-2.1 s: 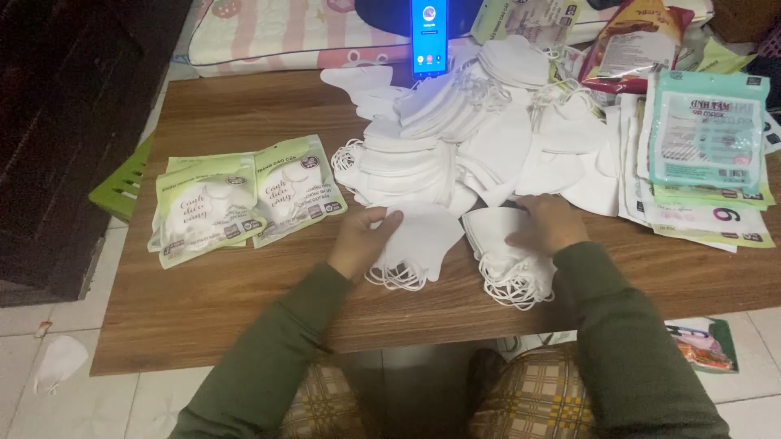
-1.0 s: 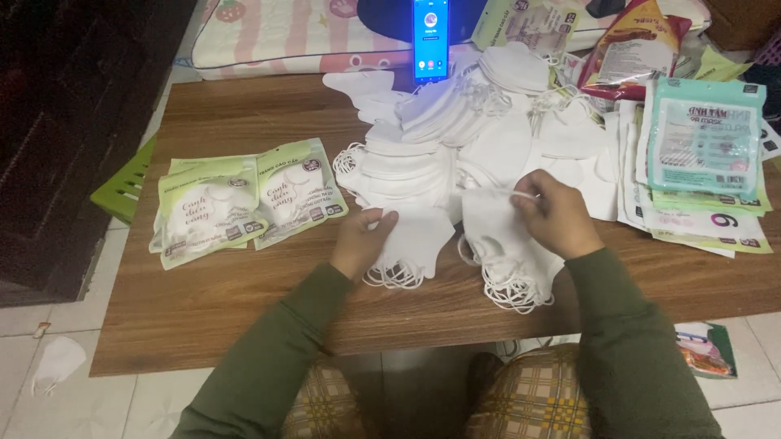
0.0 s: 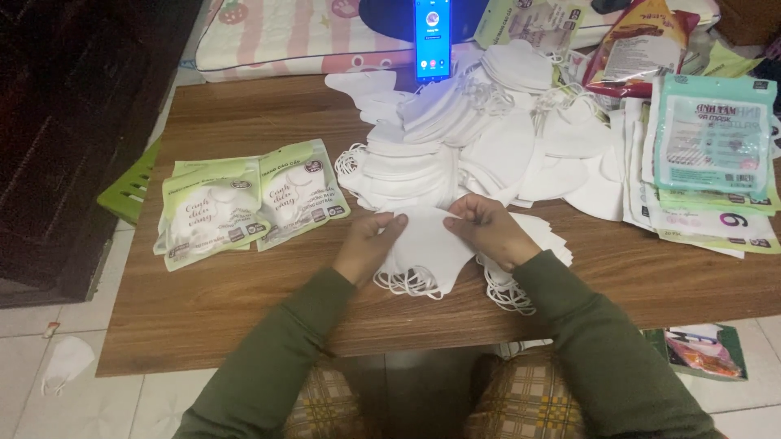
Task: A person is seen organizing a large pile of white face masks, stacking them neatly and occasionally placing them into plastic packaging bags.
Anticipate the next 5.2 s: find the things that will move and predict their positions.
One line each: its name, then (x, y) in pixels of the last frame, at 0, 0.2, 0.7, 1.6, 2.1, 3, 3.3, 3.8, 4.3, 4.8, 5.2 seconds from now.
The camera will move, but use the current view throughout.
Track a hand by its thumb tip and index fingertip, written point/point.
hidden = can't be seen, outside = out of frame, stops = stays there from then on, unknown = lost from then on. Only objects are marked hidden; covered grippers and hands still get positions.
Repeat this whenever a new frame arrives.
stack of white face masks: (419, 250) (419, 247) (416, 246) (410, 243) (402, 249) (419, 247) (416, 242) (416, 251) (422, 255) (423, 252) (419, 248)
white face mask: hidden hidden (500, 238) (496, 225) (456, 242) (425, 239) (424, 230) (435, 245) (431, 249) hidden hidden
left hand: (405, 218)/(410, 223) (395, 217)/(403, 223) (395, 216)/(400, 220) (387, 216)/(395, 219) (395, 214)/(400, 216) (393, 213)/(404, 214) (390, 209)/(402, 210) (394, 215)/(406, 217) (412, 224)/(415, 222) (401, 223)/(406, 220) (402, 223)/(405, 222)
right hand: (449, 225)/(449, 220) (478, 221)/(479, 214) (511, 239)/(516, 208) (518, 200)/(516, 193) (471, 211)/(470, 207) (444, 225)/(441, 200) (455, 203)/(453, 197) (457, 220)/(450, 215) (449, 225)/(442, 220) (513, 241)/(520, 212) (517, 223)/(515, 210)

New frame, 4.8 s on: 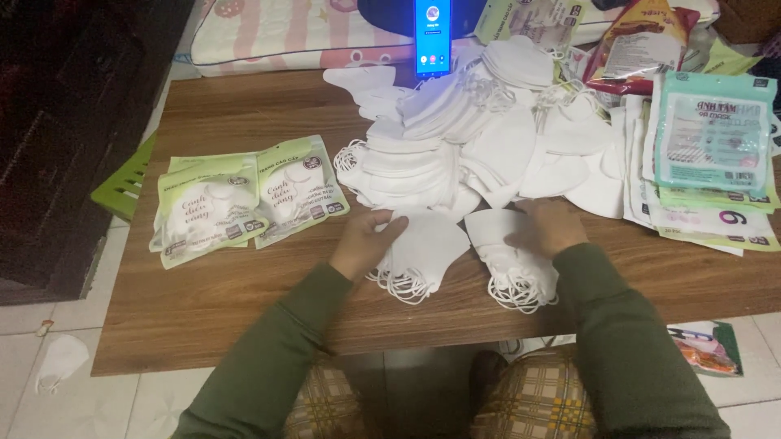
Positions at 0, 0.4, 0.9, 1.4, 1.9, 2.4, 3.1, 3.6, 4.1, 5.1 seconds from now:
stack of white face masks: (422, 250) (418, 247) (403, 248) (419, 248) (421, 247) (423, 249) (410, 250) (419, 250) (423, 254) (425, 250)
white face mask: (500, 235) (498, 232) (449, 236) (430, 240) hidden hidden hidden hidden hidden hidden
white face mask: hidden hidden hidden hidden (510, 249) (509, 246) (469, 236) (440, 245) (433, 250) hidden
right hand: (513, 239)/(519, 210) (516, 221)/(514, 208) (472, 215)/(469, 213) (451, 224)/(451, 221) (514, 229)/(516, 214) (520, 243)/(521, 217) (484, 215)/(483, 206) (455, 225)/(456, 220) (445, 229)/(448, 224) (511, 250)/(519, 230)

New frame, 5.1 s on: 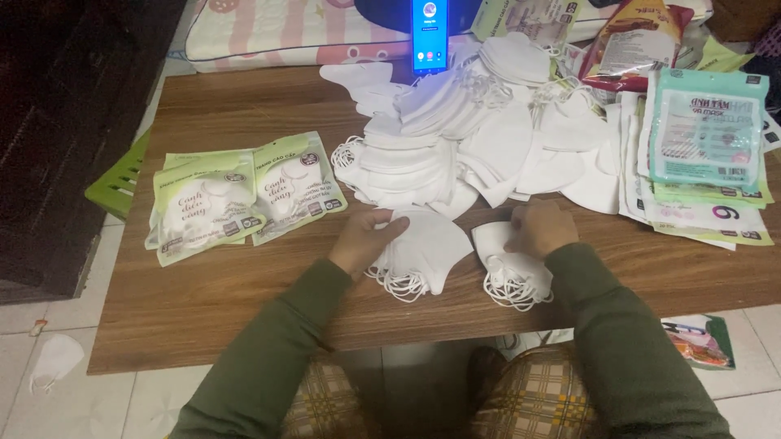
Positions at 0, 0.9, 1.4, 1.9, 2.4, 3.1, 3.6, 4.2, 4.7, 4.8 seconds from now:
stack of white face masks: (422, 248) (395, 248) (413, 248) (413, 244) (411, 241) (405, 239) (406, 251) (411, 243) stops
white face mask: (504, 245) (444, 246) (428, 244) (425, 239) hidden hidden hidden hidden hidden hidden
white face mask: hidden hidden hidden hidden (509, 249) (502, 247) (440, 245) hidden hidden hidden
left hand: (405, 220)/(407, 219) (390, 211)/(396, 204) (403, 221)/(407, 213) (405, 221)/(397, 185) (392, 228)/(406, 215) (393, 223)/(402, 210) (416, 225)/(399, 218) (393, 215)/(395, 215) stops
right hand: (508, 247)/(516, 228) (455, 227)/(451, 218) (433, 227)/(433, 222) (438, 234)/(438, 220) (515, 236)/(514, 214) (513, 231)/(511, 222) (452, 222)/(446, 213) (512, 247)/(512, 224) stops

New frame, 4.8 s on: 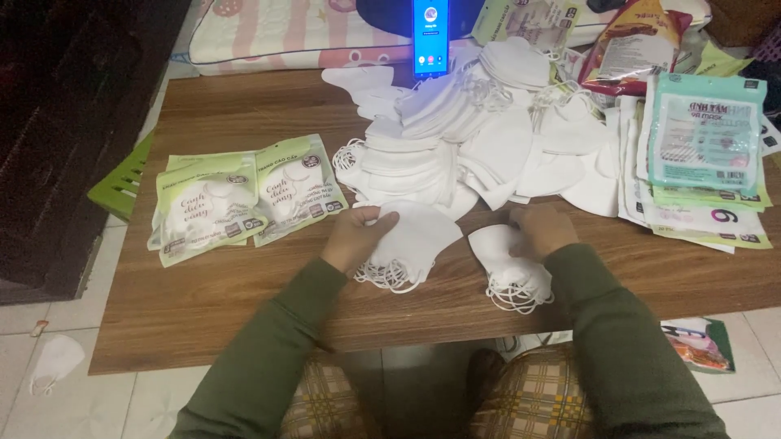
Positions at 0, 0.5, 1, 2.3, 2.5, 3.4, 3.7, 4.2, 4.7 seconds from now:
stack of white face masks: (411, 243) (405, 241) (402, 242) (409, 246) (412, 246) (403, 245) (412, 257) (417, 262) (412, 252)
white face mask: (503, 249) (484, 238) (469, 230) hidden hidden hidden hidden hidden hidden
white face mask: hidden hidden hidden (516, 269) (513, 259) (473, 248) (434, 252) (431, 257) hidden
left hand: (393, 217)/(394, 217) (391, 213)/(389, 216) (389, 216)/(389, 216) (391, 215)/(395, 219) (389, 213)/(394, 217) (396, 217)/(399, 225) (401, 223)/(404, 231) (409, 231)/(411, 238) (399, 222)/(400, 228)
right hand: (518, 251)/(514, 223) (490, 221)/(486, 214) (492, 201)/(482, 193) (491, 239)/(490, 227) (518, 256)/(519, 233) (496, 248)/(496, 232) (448, 246)/(447, 232) (430, 243)/(427, 233) (504, 251)/(504, 235)

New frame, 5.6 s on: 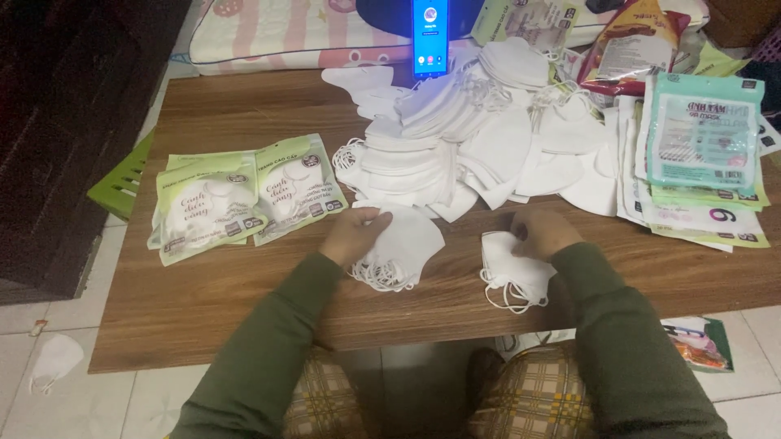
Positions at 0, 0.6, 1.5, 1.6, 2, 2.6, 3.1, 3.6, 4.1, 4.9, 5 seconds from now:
white face mask: (514, 260) (467, 243) (426, 242) (428, 242) (429, 244) (453, 243) (421, 245) (416, 243) hidden hidden hidden
left hand: (390, 216)/(391, 220) (397, 213)/(403, 211) (395, 213)/(408, 218) (396, 214)/(407, 220) (399, 219)/(409, 223) (386, 207)/(396, 212) (389, 216)/(403, 214) (391, 213)/(404, 211) (400, 227)/(401, 176) (385, 226)/(401, 205) (389, 228)/(405, 208)
right hand: (516, 249)/(515, 232) (477, 229)/(471, 215) (435, 228)/(435, 215) (436, 231)/(435, 216) (435, 224)/(436, 214) (455, 216)/(450, 213) (425, 231)/(428, 211) (421, 225)/(429, 203) (465, 206)/(463, 215) (505, 249)/(503, 241) (493, 248)/(489, 241)

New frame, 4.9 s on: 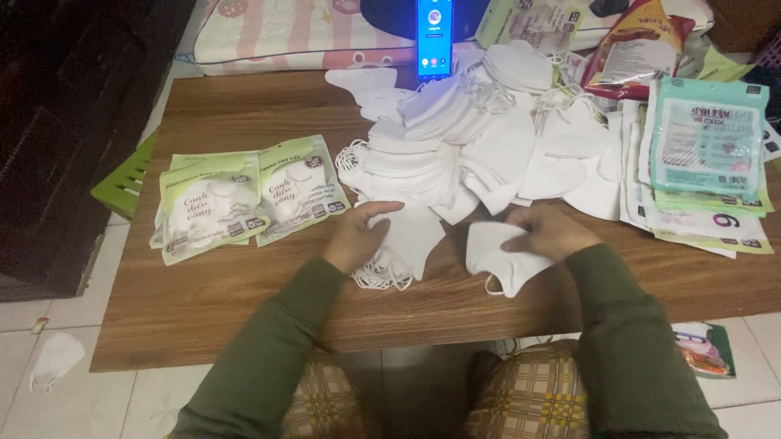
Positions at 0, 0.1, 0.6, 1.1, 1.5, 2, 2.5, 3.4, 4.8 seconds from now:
stack of white face masks: (405, 241) (408, 244) (414, 257) (351, 197) (361, 201) (393, 225) (394, 231) (390, 228) (402, 237)
stack of white face masks: hidden hidden hidden (382, 259) (403, 262) (460, 263) (460, 263) (459, 273) (459, 264)
white face mask: (505, 255) (493, 256) (429, 250) hidden hidden hidden hidden hidden hidden
left hand: (388, 226)/(404, 205) (391, 228)/(408, 208) (408, 224)/(408, 221) (312, 179)/(321, 178) (317, 182)/(326, 183) (361, 193)/(368, 194) (371, 198)/(374, 198) (381, 204)/(385, 202) (385, 211)/(392, 212)
right hand: (507, 250)/(505, 241) (495, 249)/(492, 242) (428, 239)/(426, 233) (400, 250)/(395, 245) (404, 269)/(418, 271) (471, 256)/(468, 254) (471, 254)/(472, 223) (476, 221)/(473, 214) (471, 253)/(468, 229)

